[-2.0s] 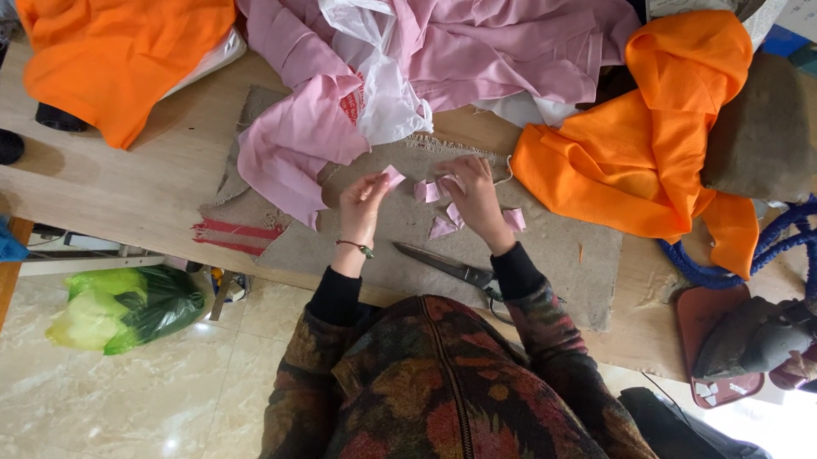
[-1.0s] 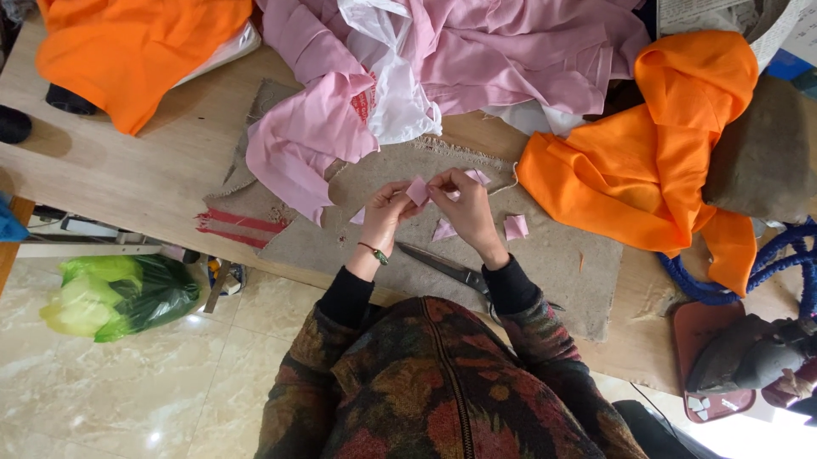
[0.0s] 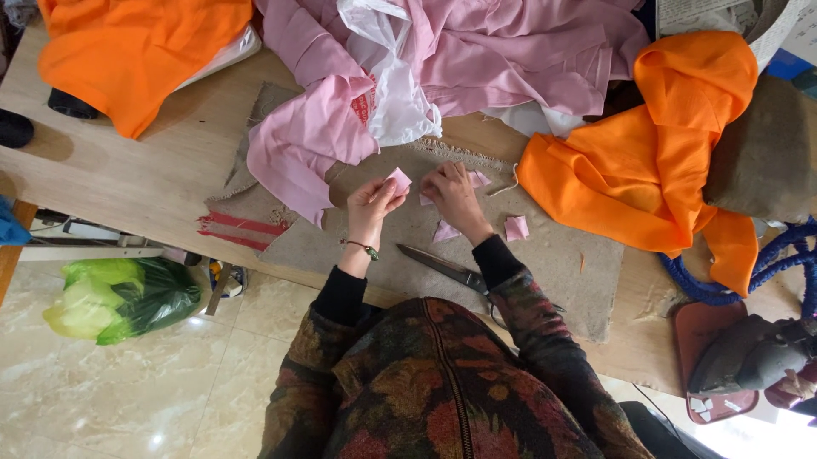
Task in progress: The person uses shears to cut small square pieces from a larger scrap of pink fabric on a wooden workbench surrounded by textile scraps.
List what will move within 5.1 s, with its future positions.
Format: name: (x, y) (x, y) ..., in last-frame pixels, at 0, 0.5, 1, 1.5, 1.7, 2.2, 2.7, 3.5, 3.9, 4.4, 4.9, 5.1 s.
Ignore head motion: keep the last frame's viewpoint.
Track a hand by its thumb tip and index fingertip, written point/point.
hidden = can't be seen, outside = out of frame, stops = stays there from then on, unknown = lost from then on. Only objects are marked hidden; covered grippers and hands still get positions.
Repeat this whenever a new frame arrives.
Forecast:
small stack of pink fabric squares: (398, 182) (417, 191) (419, 190) (417, 186) (412, 183) (415, 187) (427, 192) (427, 190) (415, 185) (412, 183) (426, 181) (442, 188)
left hand: (396, 181)/(396, 181) (415, 186)/(417, 184) (416, 185)/(421, 185) (416, 186)/(418, 185) (412, 185)/(414, 186) (414, 184)/(418, 183) (422, 189)/(428, 186) (428, 192)/(433, 186) (415, 186)/(417, 184) (410, 183)/(412, 188) (422, 181)/(429, 178) (440, 181)/(446, 178)
right hand: (424, 189)/(426, 184) (422, 187)/(424, 184) (420, 184)/(422, 181) (442, 176)/(442, 173) (475, 173)/(475, 172) (437, 214)/(439, 211) (430, 190)/(431, 186) (432, 193)/(444, 171) (459, 175)/(461, 166) (449, 183)/(455, 181) (451, 191)/(462, 186) (448, 185)/(462, 182)

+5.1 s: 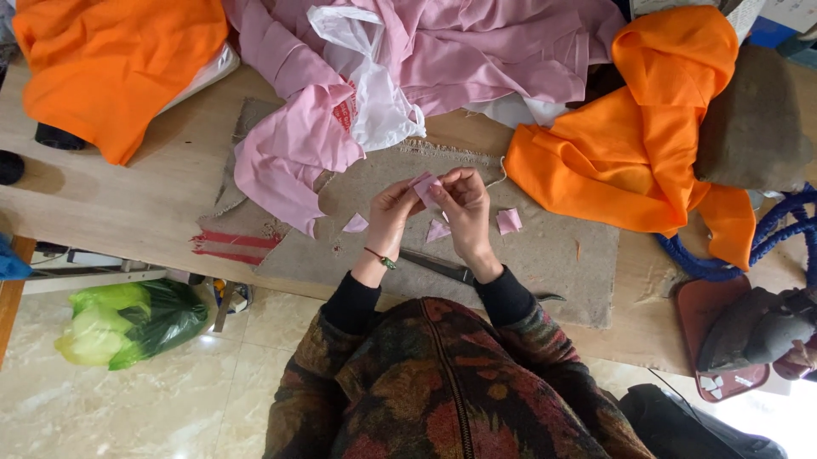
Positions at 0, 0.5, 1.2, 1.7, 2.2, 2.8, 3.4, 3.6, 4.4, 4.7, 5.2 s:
large dark tailor's shears: (460, 273) (460, 273) (460, 273) (460, 273) (477, 269) (504, 256) (483, 247) stops
small stack of pink fabric squares: (425, 189) (430, 184) (424, 199) (418, 183) (419, 182) (434, 190) (444, 205) (444, 205) (446, 201) stops
left hand: (424, 182)/(430, 178) (430, 188)/(434, 184) (423, 192)/(431, 196) (414, 181)/(420, 178) (414, 177)/(418, 175) (433, 186)/(435, 184) (442, 199)/(444, 198) (443, 201)/(445, 198) (446, 201)/(447, 200) (449, 195)/(449, 195) (451, 195)/(451, 192)
right hand: (431, 185)/(444, 181) (432, 186)/(442, 185) (440, 216)/(452, 201) (455, 220)/(463, 208) (503, 303)/(497, 261) (511, 298)/(498, 272) (491, 282)/(481, 236) stops

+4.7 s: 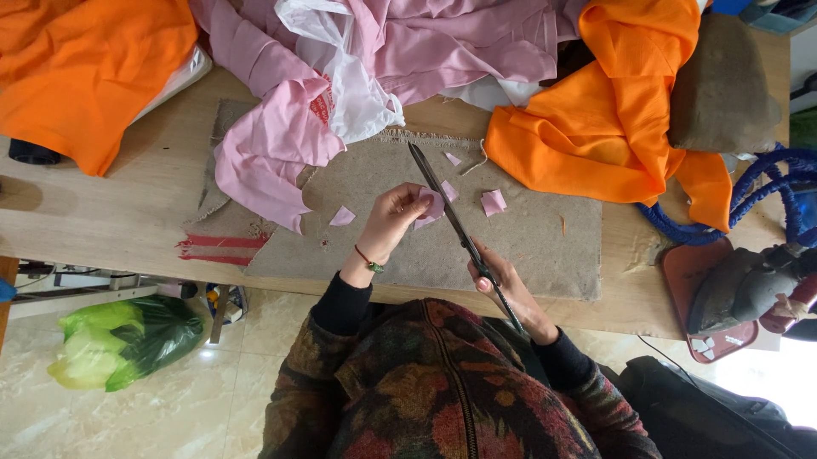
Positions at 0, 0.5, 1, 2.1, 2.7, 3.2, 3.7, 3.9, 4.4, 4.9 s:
large dark tailor's shears: (471, 247) (472, 247) (469, 245) (492, 175) (515, 166) (471, 210) (453, 232) stops
small stack of pink fabric squares: (430, 203) (432, 201) (433, 197) (446, 228) (455, 212) (422, 183) (423, 179) stops
left hand: (431, 197)/(431, 197) (433, 196)/(434, 194) (434, 191)/(428, 181) (453, 230)/(453, 192) (452, 217)/(455, 211) (423, 185)/(424, 183) (423, 180)/(424, 177) stops
right hand: (478, 283)/(468, 237) (479, 281)/(468, 241) (479, 281)/(463, 250) (455, 227)/(471, 199) (466, 210)/(484, 187) (486, 247)/(461, 218) (468, 263)/(442, 228) stops

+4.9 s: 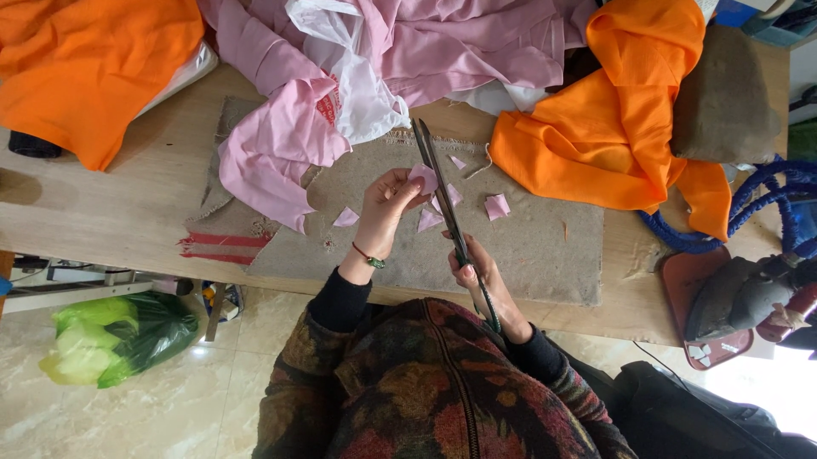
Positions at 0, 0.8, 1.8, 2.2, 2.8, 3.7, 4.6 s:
large dark tailor's shears: (456, 235) (460, 238) (502, 161) (486, 182) (452, 233) (453, 229) (482, 183)
small stack of pink fabric squares: (423, 179) (419, 182) (448, 203) (428, 186) (418, 177) (419, 179) (441, 214)
left hand: (423, 178)/(424, 179) (421, 183)/(421, 183) (444, 209)/(448, 203) (425, 191)/(427, 187) (419, 179)/(418, 177) (421, 180)/(421, 178) (436, 216)/(437, 213)
right hand: (465, 265)/(444, 236) (474, 268)/(448, 245) (454, 206)/(470, 184) (474, 225)/(464, 201) (470, 268)/(439, 225) (471, 261)/(437, 231) (450, 233)/(459, 199)

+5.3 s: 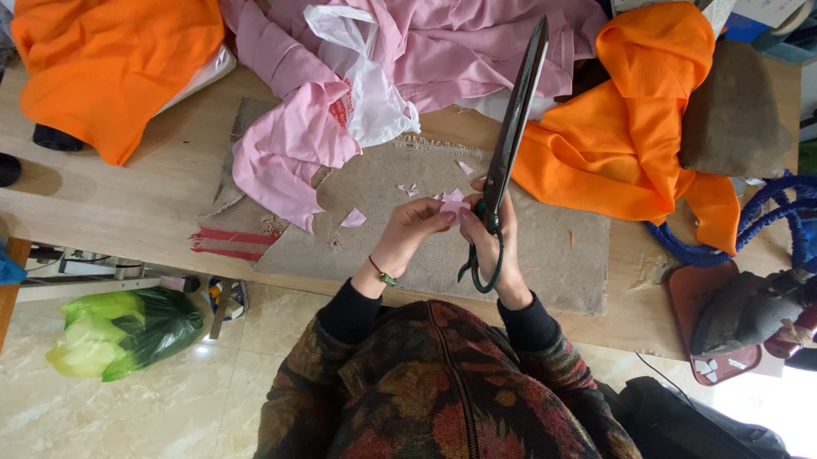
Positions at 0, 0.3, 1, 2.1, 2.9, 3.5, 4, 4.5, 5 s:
large dark tailor's shears: (500, 168) (490, 187) (460, 244) (459, 236) stops
small stack of pink fabric squares: (454, 212) (436, 190) (418, 178) stops
left hand: (455, 215)/(456, 212) (436, 194)/(438, 189) (424, 180)/(423, 171) (424, 183)/(426, 175) (421, 186)/(423, 181) stops
right hand: (461, 211)/(474, 188) (483, 224)/(469, 200) (470, 277)/(449, 231) (476, 270)/(446, 237) (478, 271)/(444, 243) (476, 276)/(443, 238) (476, 274)/(444, 235) stops

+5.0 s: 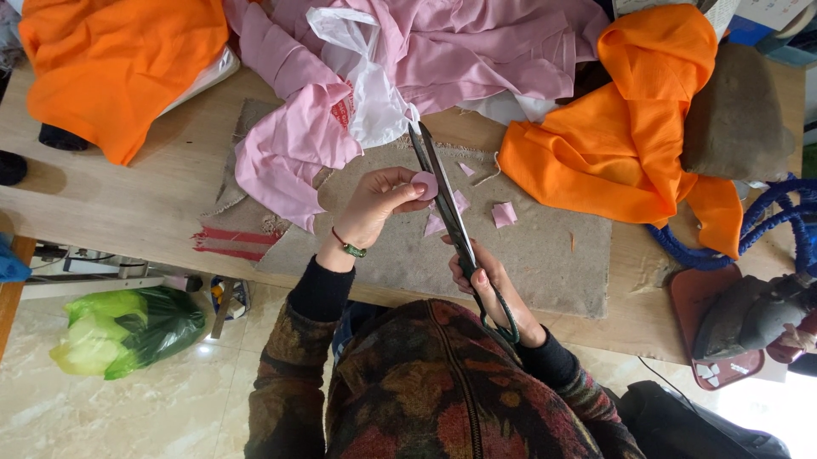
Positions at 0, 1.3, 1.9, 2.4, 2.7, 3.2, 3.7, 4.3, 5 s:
large dark tailor's shears: (461, 237) (458, 243) (474, 252) (475, 253) (480, 244) (503, 159) (485, 163) (455, 228) (458, 234)
small stack of pink fabric squares: (424, 185) (417, 189) (417, 212) (420, 214) (431, 194) (448, 195) (445, 203) (417, 181) (420, 186)
left hand: (425, 188)/(426, 186) (416, 190)/(419, 190) (414, 210)/(418, 208) (415, 214)/(420, 210) (427, 200)/(432, 196) (446, 197)/(448, 196) (454, 201)/(452, 199) (418, 178)/(421, 177) (422, 180)/(421, 178)
right hand: (480, 271)/(444, 242) (480, 273)/(445, 257) (512, 293)/(462, 268) (494, 296)/(463, 245) (499, 279)/(466, 244) (455, 202)/(474, 172) (451, 210)/(464, 177) (482, 261)/(439, 234) (477, 274)/(441, 241)

